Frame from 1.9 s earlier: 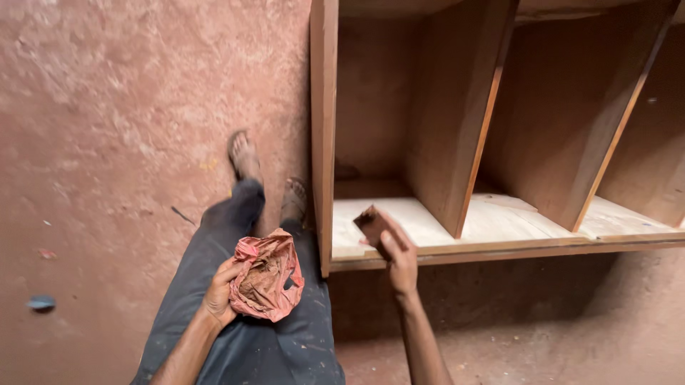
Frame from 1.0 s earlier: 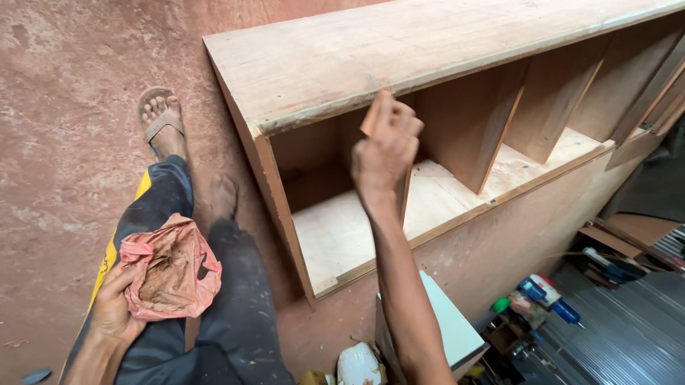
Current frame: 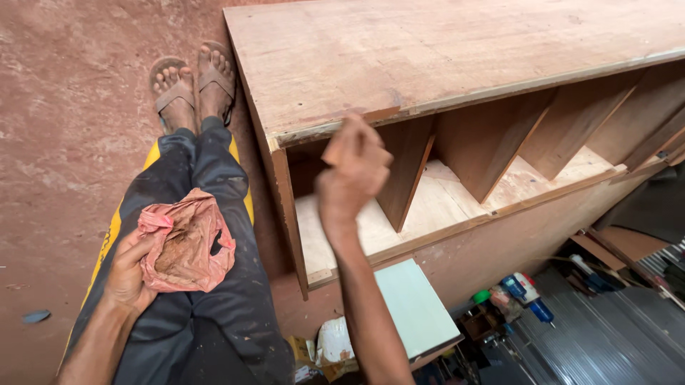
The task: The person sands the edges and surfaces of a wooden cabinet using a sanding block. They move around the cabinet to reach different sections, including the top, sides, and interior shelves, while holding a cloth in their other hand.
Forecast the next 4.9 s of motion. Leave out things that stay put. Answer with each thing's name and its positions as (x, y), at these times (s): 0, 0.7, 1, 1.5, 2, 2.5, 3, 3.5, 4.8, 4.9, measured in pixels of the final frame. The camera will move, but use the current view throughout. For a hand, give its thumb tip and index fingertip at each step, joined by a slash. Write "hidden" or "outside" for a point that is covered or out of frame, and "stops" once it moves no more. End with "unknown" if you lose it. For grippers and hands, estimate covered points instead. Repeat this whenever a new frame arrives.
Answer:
pink plastic bag of brown filler: (186, 244) (191, 241) (193, 241) (201, 242) (207, 241) (203, 218) (203, 146) outside outside outside
flat reddish-brown scraper card: (339, 144) (302, 161) (317, 125) (331, 100) (323, 114) (497, 121) (487, 102) (385, 111) (534, 98) (540, 89)
left hand: (155, 233)/(171, 215) (162, 232)/(176, 215) (162, 234)/(176, 215) (167, 235)/(182, 216) (176, 235)/(190, 215) (170, 211)/(180, 188) (173, 109)/(189, 100) outside outside outside
right hand: (343, 153)/(343, 114) (321, 196)/(298, 138) (330, 146)/(301, 148) (340, 130)/(318, 120) (368, 155)/(327, 143) (494, 135)/(507, 109) (480, 122)/(488, 94) (396, 134)/(394, 93) (515, 113)/(556, 77) (518, 112)/(565, 63)

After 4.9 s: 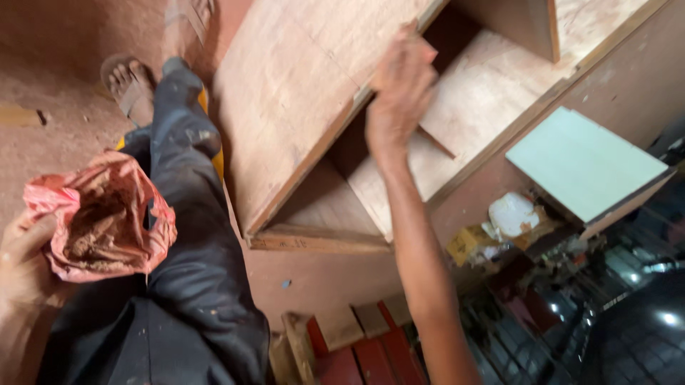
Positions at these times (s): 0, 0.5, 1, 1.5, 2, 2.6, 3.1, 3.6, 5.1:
pink plastic bag of brown filler: (102, 219) (154, 197) (147, 172) (149, 131) (201, 108) (230, 21) outside outside outside
flat reddish-brown scraper card: (402, 62) (405, 41) hidden hidden hidden hidden outside outside outside
left hand: (58, 217)/(78, 202) (113, 181)/(130, 164) (108, 162)/(123, 152) (107, 120)/(124, 107) (160, 86)/(176, 80) outside outside outside outside
right hand: (405, 89)/(400, 30) (419, 67)/(402, 30) (455, 41)/outside outside (440, 26)/outside outside outside outside outside

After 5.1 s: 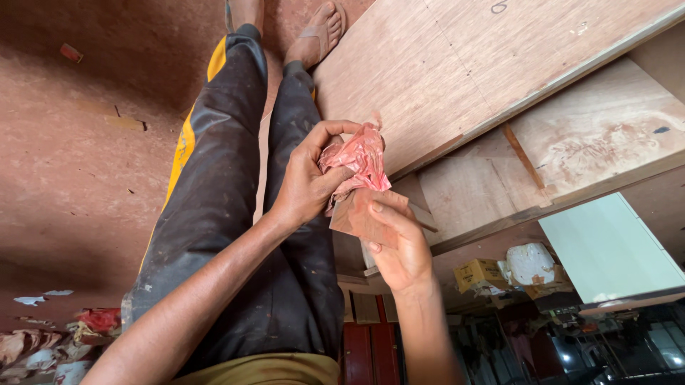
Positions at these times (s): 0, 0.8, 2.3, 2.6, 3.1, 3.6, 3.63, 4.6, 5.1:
pink plastic bag of brown filler: (355, 163) (344, 165) (333, 155) (336, 158) (330, 148) (336, 155) (336, 151) (428, 71) (473, 46)
flat reddish-brown scraper card: (367, 215) (500, 172) (449, 146) (495, 126) (604, 79) hidden hidden hidden outside
left hand: (356, 165)/(356, 130) (332, 138)/(340, 134) (325, 132)/(334, 126) (327, 131)/(337, 124) (320, 123)/(328, 114) (324, 127)/(334, 118) (324, 128)/(334, 119) (416, 42)/(426, 29) (467, 9)/(473, 4)
right hand: (378, 206)/(374, 195) (504, 184)/(507, 163) (445, 156)/(438, 143) (469, 171)/(466, 134) (595, 73)/(624, 36) (590, 93)/(590, 56) (576, 98)/(579, 64) (678, 55)/outside outside

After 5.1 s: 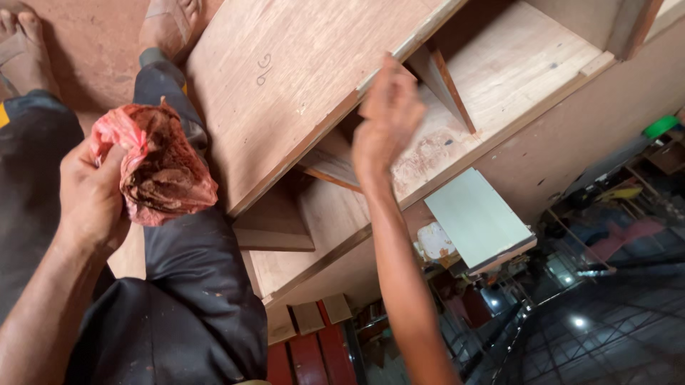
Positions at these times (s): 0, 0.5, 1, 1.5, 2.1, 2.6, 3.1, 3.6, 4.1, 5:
pink plastic bag of brown filler: (156, 164) (189, 165) (234, 155) (266, 173) (270, 183) (262, 176) (254, 155) (251, 148) (251, 144) (223, 140)
flat reddish-brown scraper card: (381, 91) (354, 134) (323, 183) (320, 182) (316, 194) (294, 201) (336, 183) (315, 191) (327, 206) (358, 171)
left hand: (132, 140)/(145, 130) (157, 136)/(169, 121) (191, 124)/(225, 131) (251, 143)/(271, 155) (265, 139)/(285, 159) (254, 124)/(275, 143) (235, 111)/(270, 121) (226, 108)/(264, 108) (229, 101)/(265, 104) (207, 108)/(238, 102)
right hand: (377, 110)/(380, 75) (377, 130)/(365, 78) (329, 185)/(317, 183) (328, 183)/(314, 166) (309, 186)/(293, 168) (290, 197)/(278, 191) (344, 183)/(329, 176) (317, 198)/(305, 187) (329, 205)/(320, 191) (368, 168)/(356, 171)

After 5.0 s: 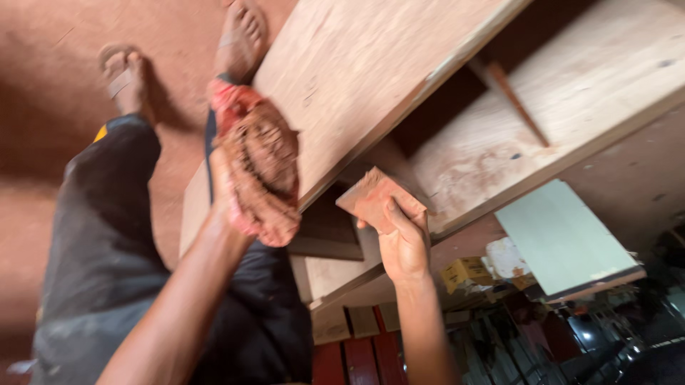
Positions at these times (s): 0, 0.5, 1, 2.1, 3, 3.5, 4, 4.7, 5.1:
pink plastic bag of brown filler: (258, 164) (225, 171) (185, 138) hidden hidden hidden hidden hidden hidden
flat reddish-brown scraper card: (379, 200) (427, 88) hidden outside hidden hidden hidden hidden hidden
left hand: (245, 135)/(272, 129) (203, 124)/(236, 122) (163, 88)/(215, 102) unknown
right hand: (390, 198)/(376, 200) (412, 100)/(417, 59) (428, 136)/(422, 94) outside unknown

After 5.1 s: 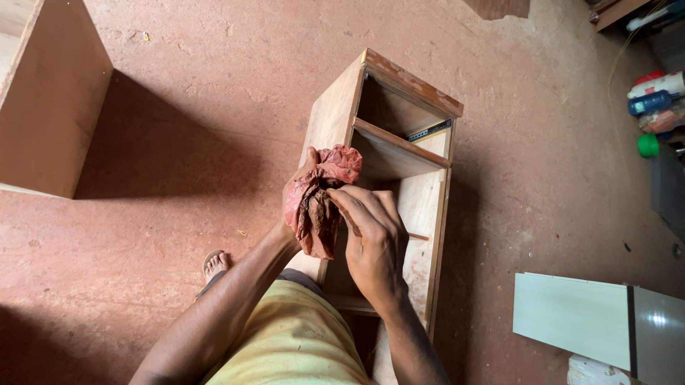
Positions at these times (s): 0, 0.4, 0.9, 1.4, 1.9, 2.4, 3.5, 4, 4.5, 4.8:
pink plastic bag of brown filler: (319, 200) (315, 204) (316, 209) (319, 220) (314, 213) (316, 207) (232, 200) (243, 193) (253, 190) (249, 199)
flat reddish-brown scraper card: (345, 212) (334, 208) (381, 222) (335, 225) (323, 239) (330, 243) (395, 205) (351, 163) stops
left hand: (325, 152)/(347, 173) (321, 151)/(345, 171) (319, 152)/(343, 173) (327, 163)/(353, 188) (316, 160)/(338, 184) (314, 155)/(335, 177) (206, 159)/(230, 168) (210, 168)/(241, 170) (219, 170)/(247, 169) (221, 184)/(248, 184)
right hand: (348, 211)/(336, 190) (336, 218)/(331, 205) (380, 227)/(372, 210) (335, 222)/(322, 209) (321, 234)/(306, 222) (323, 237)/(312, 224) (410, 196)/(399, 193) (354, 168)/(352, 153) (340, 173)/(338, 164) (349, 164)/(345, 157)

